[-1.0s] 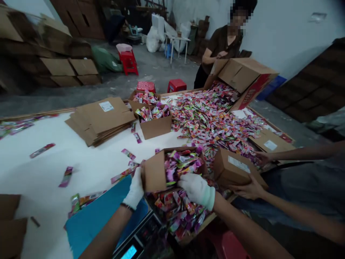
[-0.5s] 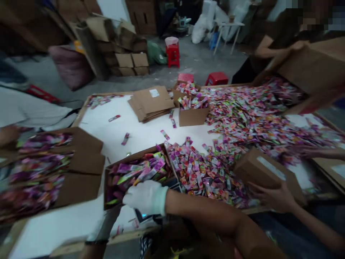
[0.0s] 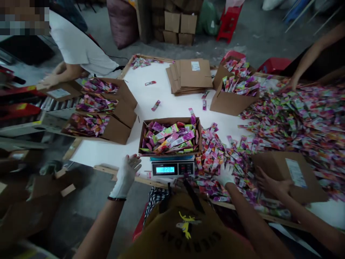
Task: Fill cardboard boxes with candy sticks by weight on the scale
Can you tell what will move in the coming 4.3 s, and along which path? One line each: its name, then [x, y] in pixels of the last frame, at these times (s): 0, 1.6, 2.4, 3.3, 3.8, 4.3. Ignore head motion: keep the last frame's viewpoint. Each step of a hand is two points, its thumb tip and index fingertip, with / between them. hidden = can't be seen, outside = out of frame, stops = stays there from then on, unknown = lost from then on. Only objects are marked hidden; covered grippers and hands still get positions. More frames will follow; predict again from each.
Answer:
handful of pink and purple candy sticks: hidden hidden hidden hidden [173, 138] [207, 127]
left hand: [128, 155]/[136, 156] [140, 164]/[143, 163] [139, 168]/[143, 167] [143, 165]/[146, 163] [138, 171]/[141, 169] [144, 165]/[148, 163]

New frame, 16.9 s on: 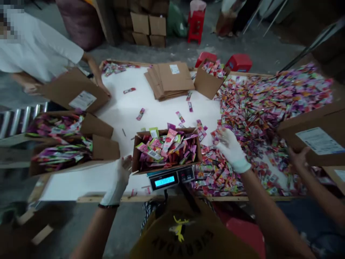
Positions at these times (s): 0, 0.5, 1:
left hand: [121, 162]/[128, 161] [126, 179]/[133, 178] [134, 173]/[132, 171]
right hand: [213, 144]/[217, 131] [267, 152]/[264, 154] [237, 143]/[228, 142]

